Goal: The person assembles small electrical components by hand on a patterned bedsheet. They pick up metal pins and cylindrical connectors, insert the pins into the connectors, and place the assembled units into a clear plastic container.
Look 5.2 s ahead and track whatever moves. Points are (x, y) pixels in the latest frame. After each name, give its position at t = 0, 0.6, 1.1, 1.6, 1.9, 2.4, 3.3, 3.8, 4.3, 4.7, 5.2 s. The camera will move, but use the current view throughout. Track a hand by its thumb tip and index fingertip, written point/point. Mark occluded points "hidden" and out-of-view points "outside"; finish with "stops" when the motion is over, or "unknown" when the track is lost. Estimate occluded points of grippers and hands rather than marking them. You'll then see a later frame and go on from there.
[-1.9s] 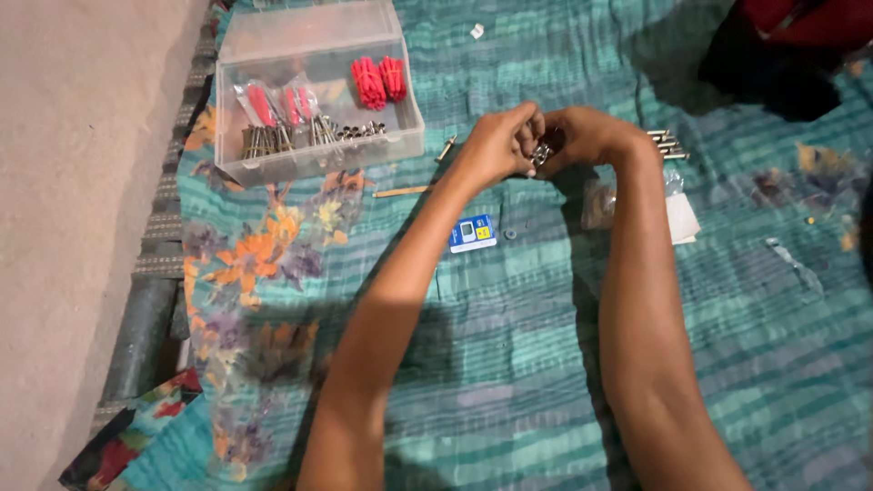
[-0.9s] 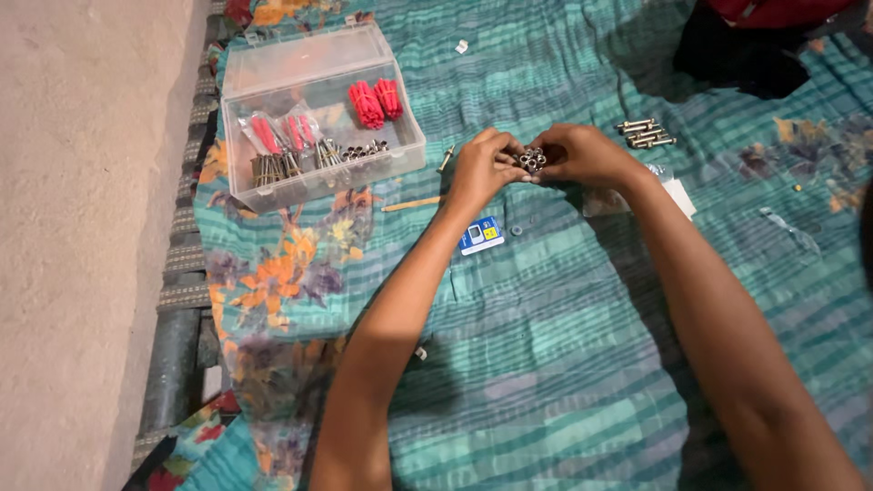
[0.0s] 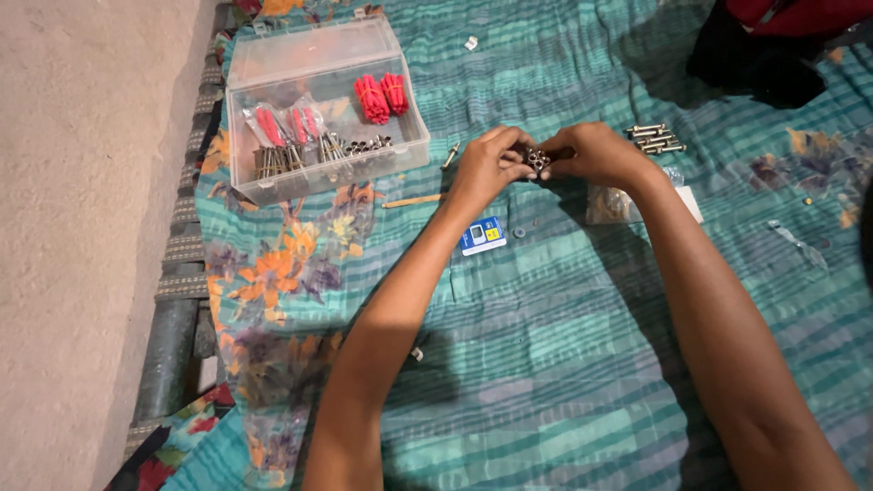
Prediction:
bunch of metal cylindrical connectors: (537, 160) (535, 158) (551, 174) stops
small clear plastic bag of rubber bands: (621, 203) (621, 203) (621, 203) (621, 203) (621, 203) (640, 195) (645, 138) (634, 126) (636, 123) (638, 117) (640, 117)
left hand: (531, 170)/(532, 146) (531, 173)/(534, 145) (535, 162)/(525, 129) (460, 154)/(458, 137) (518, 173)/(512, 156) (613, 205)/(610, 170) (615, 145)/(606, 104) (604, 130)/(587, 71) (607, 125)/(594, 73) (602, 118)/(617, 80) (611, 121)/(615, 87)
right hand: (548, 179)/(540, 154) (543, 177)/(540, 151) (592, 165)/(580, 134) (532, 192)/(513, 173) (556, 195)/(536, 173) (710, 172)/(693, 165) (669, 104)/(665, 95) (651, 111)/(652, 84) (647, 90)/(641, 93) (646, 117)/(646, 103) (660, 121)/(663, 107)

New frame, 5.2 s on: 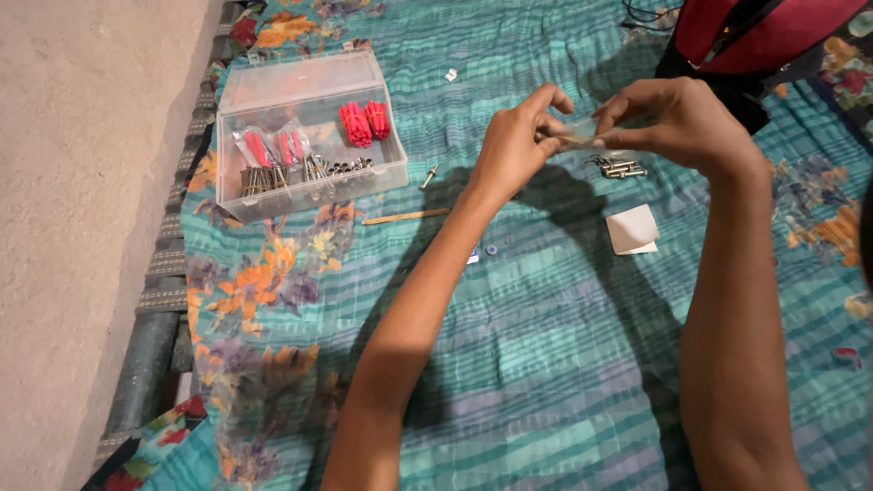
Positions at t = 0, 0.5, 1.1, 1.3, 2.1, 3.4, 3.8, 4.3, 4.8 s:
small clear plastic bag of rubber bands: (578, 135) (604, 221) (585, 249) stops
thin yellow rubber band: hidden (641, 120) (548, 120) (542, 98) (570, 104) (561, 151) (525, 186) (511, 193) (504, 194)
left hand: (562, 141)/(563, 110) (585, 211)/(584, 192) (548, 119)/(540, 120) (511, 85)/(507, 90) (561, 111)/(568, 82) (561, 142)/(568, 132) (506, 197)/(497, 186) (498, 198)/(490, 184) (495, 202)/(489, 186)
right hand: (603, 141)/(605, 128) (653, 90)/(657, 92) (563, 101)/(568, 98) (575, 101)/(576, 93) (574, 87)/(610, 13) (567, 155)/(555, 81) (543, 181)/(536, 159) (528, 202)/(513, 160) (514, 201)/(508, 169)

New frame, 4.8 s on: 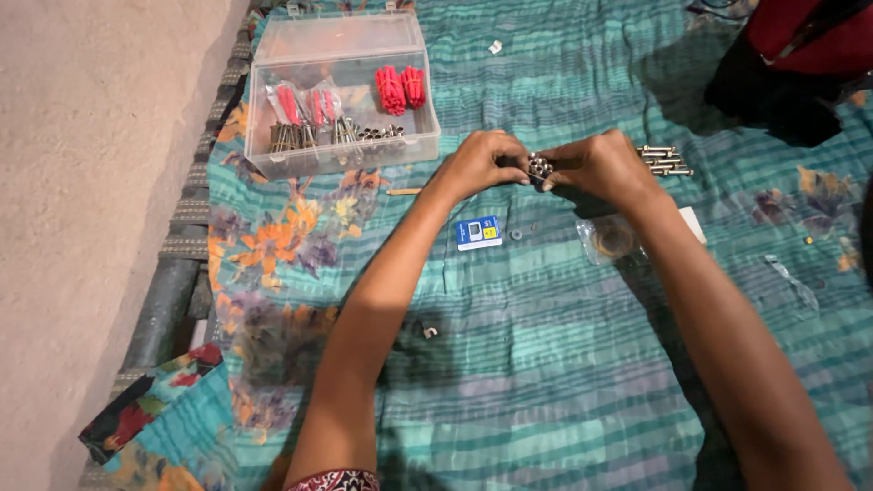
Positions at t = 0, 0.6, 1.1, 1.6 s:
left hand: (528, 184)/(524, 167) (528, 175)/(530, 151) (534, 180)/(539, 157) (540, 176)/(537, 157)

